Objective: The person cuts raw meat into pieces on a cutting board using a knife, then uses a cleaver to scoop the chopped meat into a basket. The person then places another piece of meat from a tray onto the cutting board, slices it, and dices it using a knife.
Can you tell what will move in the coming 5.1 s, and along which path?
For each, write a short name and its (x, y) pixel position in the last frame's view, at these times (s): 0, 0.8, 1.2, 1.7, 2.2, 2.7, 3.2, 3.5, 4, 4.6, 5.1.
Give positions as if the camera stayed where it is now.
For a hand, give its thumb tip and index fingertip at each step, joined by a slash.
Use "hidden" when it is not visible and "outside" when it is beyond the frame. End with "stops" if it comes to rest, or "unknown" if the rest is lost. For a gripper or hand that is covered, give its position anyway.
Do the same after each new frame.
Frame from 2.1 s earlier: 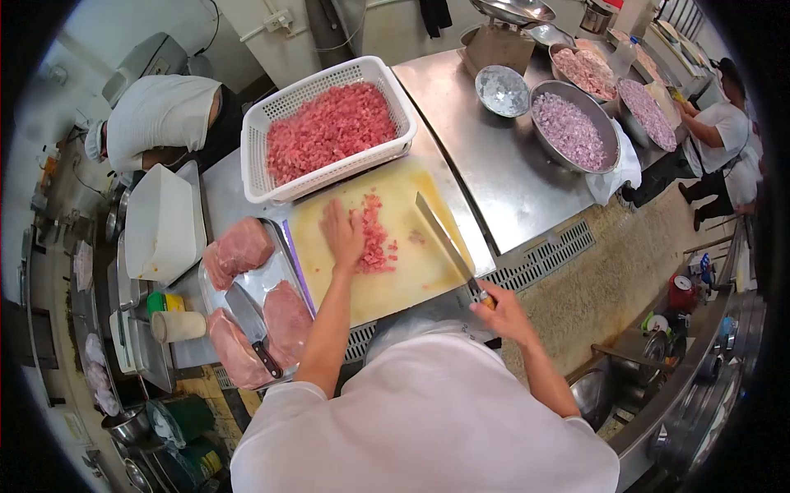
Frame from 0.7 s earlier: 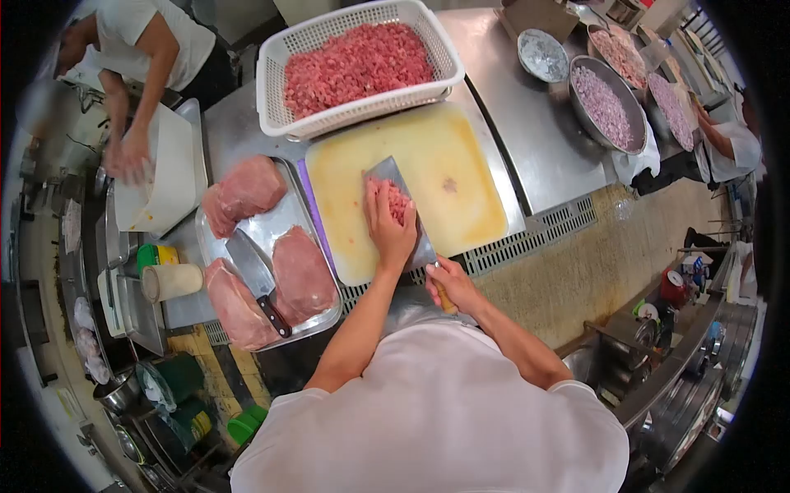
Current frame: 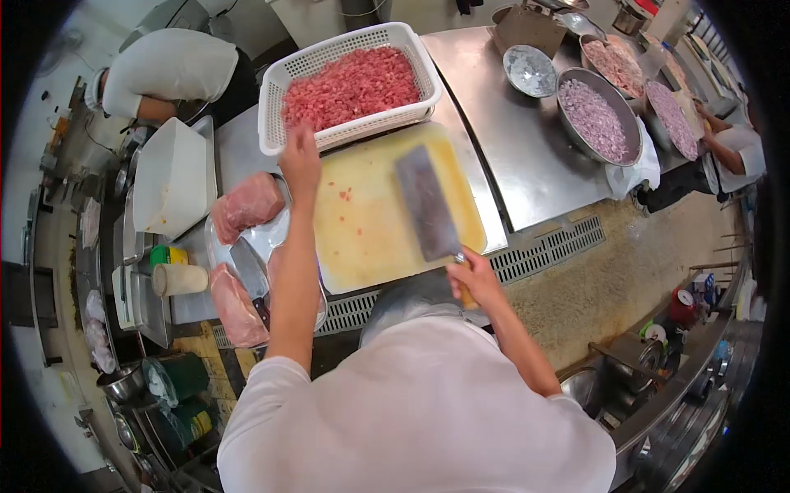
cleaver with wooden handle: (433, 219) (370, 180) (406, 226) (435, 225) (362, 273) (410, 195) (440, 209) (428, 193) (421, 198) (295, 218) (302, 212)
left hand: (310, 131)/(307, 130) (341, 248)/(318, 229) (355, 235)/(323, 215) (367, 225)/(351, 194) (346, 242)/(314, 233) (332, 105)/(316, 110) (341, 232)/(321, 219) (303, 250)/(291, 243) (235, 218)/(220, 225) (224, 206)/(226, 222) (211, 207)/(219, 201)
right hand: (446, 267)/(444, 258) (411, 206)/(400, 190) (439, 269)/(439, 263) (448, 265)/(446, 265) (379, 301)/(380, 301) (432, 251)/(436, 247) (457, 250)/(465, 252) (443, 235)/(452, 236) (435, 243)/(439, 240) (319, 251)/(324, 248) (327, 245)/(334, 243)

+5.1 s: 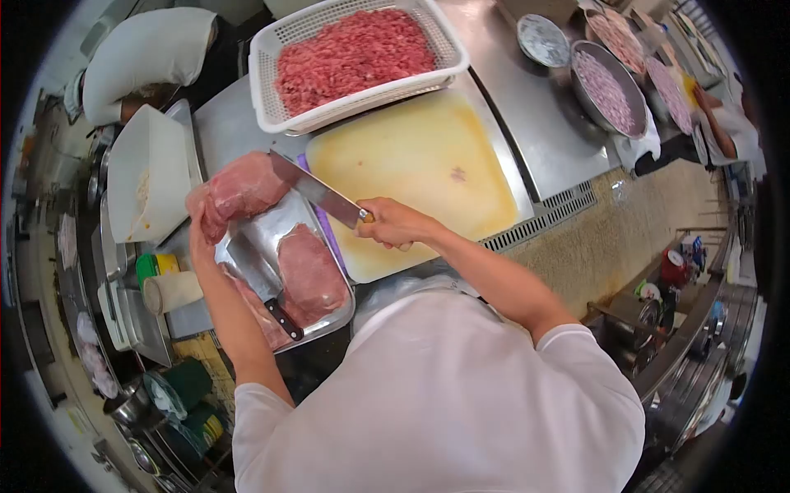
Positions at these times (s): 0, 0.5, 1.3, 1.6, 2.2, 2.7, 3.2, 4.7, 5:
cleaver with wooden handle: (325, 196) (410, 193) (482, 178) (486, 178) (475, 199) (468, 194) (457, 192) (443, 201) (436, 191)
thick chunk of raw meat: (242, 191) (270, 190) (377, 166) (413, 190) (414, 203) (401, 209) stops
left hand: (199, 202)/(207, 193) (249, 189)/(234, 156) (389, 153)/(370, 126) (419, 178)/(395, 152) (411, 127)/(405, 133) (451, 145)/(436, 147) (441, 143)/(428, 144) (428, 143)/(416, 143) (421, 133)/(407, 133)
right hand: (360, 232)/(365, 228) (439, 240)/(443, 239) (500, 228)/(495, 218) (502, 218)/(497, 222) (503, 244)/(500, 232) (491, 230)/(496, 230) (483, 234)/(486, 226) (470, 237)/(474, 229) (461, 226)/(465, 212)

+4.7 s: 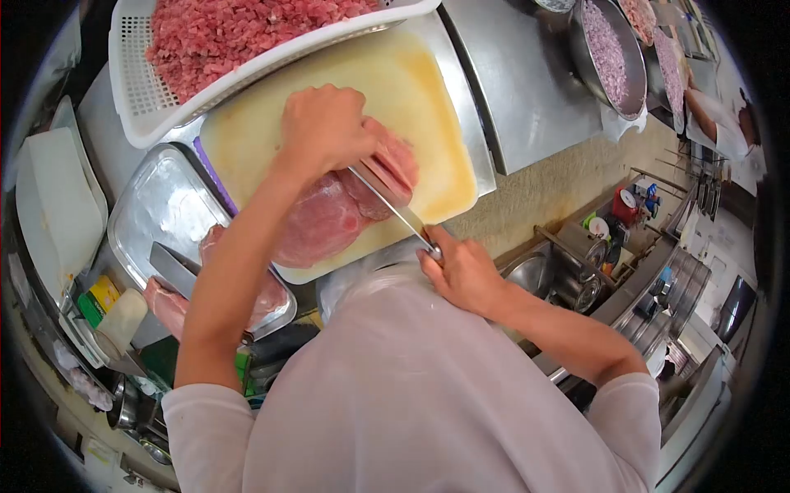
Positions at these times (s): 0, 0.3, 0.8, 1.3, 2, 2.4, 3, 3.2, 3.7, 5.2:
cleaver with wooden handle: (388, 201) (377, 183) (414, 222) (386, 204) (409, 235) (379, 204) (388, 220) (388, 221) (391, 220) (388, 240)
thick chunk of raw meat: (326, 212) (326, 213) (332, 229) (324, 217) (327, 236) (321, 220) (322, 226) (322, 223) (319, 229) (314, 241)
left hand: (366, 121)/(348, 118) (355, 105)/(334, 103) (402, 144)/(372, 142) (366, 130)/(347, 128) (387, 160)/(366, 156) (362, 132)/(346, 128) (375, 130)/(352, 127) (378, 139)/(358, 137) (381, 133)/(353, 127) (381, 156)/(355, 154)
right hand: (423, 256)/(427, 238) (410, 228)/(416, 206) (444, 280)/(447, 257) (421, 261)/(426, 242) (438, 296)/(444, 278) (411, 273)/(420, 256) (414, 280)/(420, 250) (418, 281)/(426, 257) (419, 284)/(423, 263) (414, 306)/(424, 291)

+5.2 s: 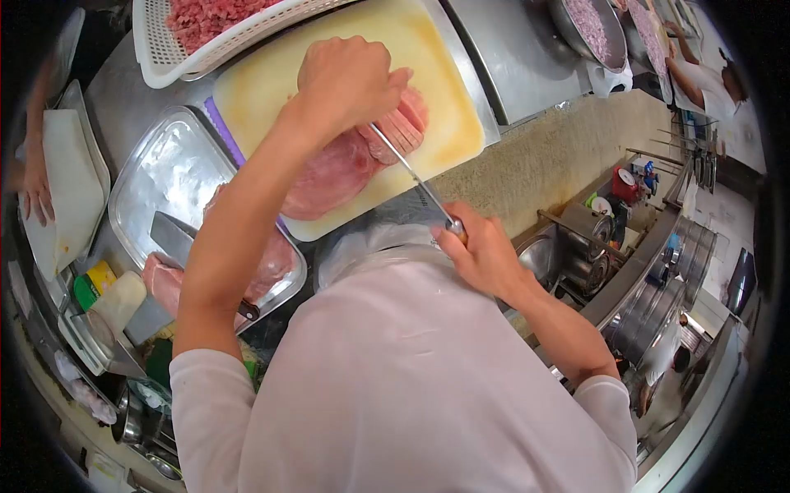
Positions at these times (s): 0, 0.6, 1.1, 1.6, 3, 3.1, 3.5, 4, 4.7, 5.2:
cleaver with wooden handle: (405, 164) (373, 145) (392, 167) (367, 148) (376, 170) (374, 166) (350, 143) (357, 124) (354, 124) (363, 131)
thick chunk of raw meat: (328, 171) (323, 168) (325, 171) (321, 174) (316, 177) (317, 175) (316, 175) (309, 168) (314, 163) (276, 173)
left hand: (394, 77)/(369, 81) (354, 72)/(338, 72) (379, 84)/(356, 85) (354, 75)/(337, 77) (362, 82)/(334, 90) (358, 81)/(331, 90) (324, 66)/(309, 68) (275, 186)/(244, 178) (301, 180)/(272, 168) (260, 195)/(235, 189)
right hand: (438, 231)/(446, 220) (407, 199)/(415, 190) (427, 236)/(436, 225) (401, 200)/(406, 182) (413, 239)/(420, 218) (409, 234)/(419, 215) (383, 192)/(391, 183) (401, 176)/(415, 175) (394, 187)/(399, 177) (404, 184)/(410, 179)

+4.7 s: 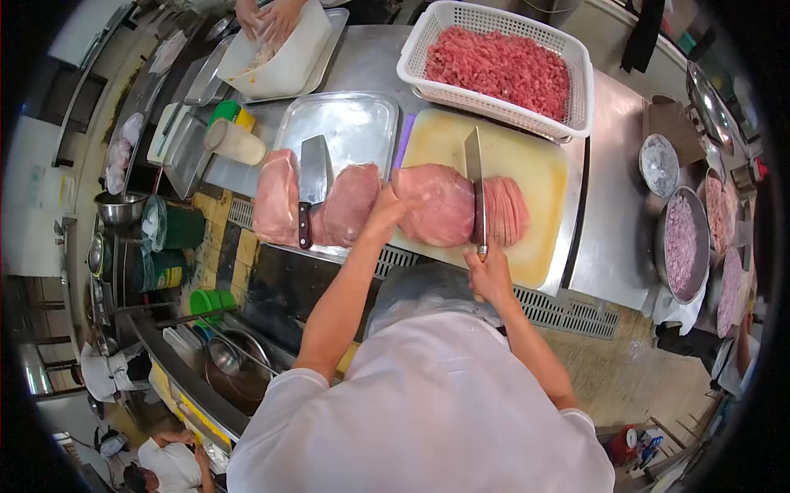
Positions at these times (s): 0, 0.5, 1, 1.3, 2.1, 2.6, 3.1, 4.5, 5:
cleaver with wooden handle: (476, 197) (478, 204) (488, 205) (549, 221) (546, 232) (546, 233) (550, 234) (560, 243) (554, 236)
thick chunk of raw meat: (434, 205) (409, 191) (346, 140) (351, 117) stops
stack of raw meat slices: (494, 212) (494, 212) (494, 212) (494, 212) (491, 206) (466, 188) (429, 138) (426, 146) (426, 146)
left hand: (424, 197)/(413, 180) (394, 184)/(382, 171) (315, 137)/(295, 130) (455, 196)/(444, 177) (500, 227)/(482, 180) (466, 204)/(466, 165) (432, 152)/(434, 117) (500, 198)/(519, 200) (487, 207)/(509, 198)
right hand: (467, 252)/(474, 251) (473, 254)/(479, 257) (483, 267)/(488, 265) (525, 272)/(532, 274) (534, 282)/(535, 278) (531, 280)/(534, 279) (525, 278)/(529, 278) (543, 285)/(541, 284) (539, 281)/(540, 281)

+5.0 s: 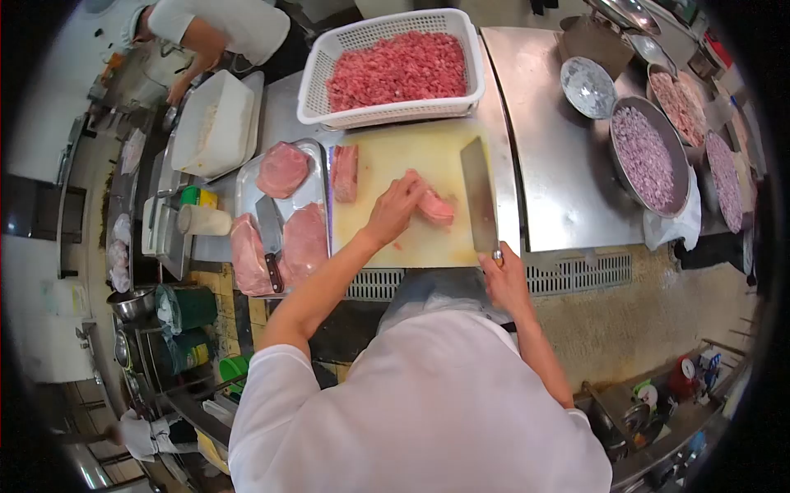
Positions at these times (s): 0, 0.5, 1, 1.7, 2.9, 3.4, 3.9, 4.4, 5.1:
cleaver with wooden handle: (481, 207) (432, 213) (427, 213) (411, 191) (402, 192) (400, 195) (382, 173) (398, 181) (389, 182)
stack of raw meat slices: (430, 201) (423, 208) (425, 209) (416, 197) (413, 194) (413, 194) (406, 185) (412, 192) (414, 191)
left hand: (408, 205)/(424, 189) (412, 211)/(410, 201) (413, 213)/(414, 200) (406, 203)/(408, 191) (402, 203)/(401, 190) (396, 203)/(399, 196) (398, 200)/(397, 194) (396, 201)/(398, 196) (397, 206)/(398, 200)
right hand: (480, 256)/(484, 256) (448, 255)/(459, 246) (445, 262)/(463, 267) (427, 230)/(440, 228) (417, 232)/(432, 231) (417, 239)/(435, 242) (399, 207)/(412, 207) (415, 222)/(431, 220) (403, 220)/(417, 214)

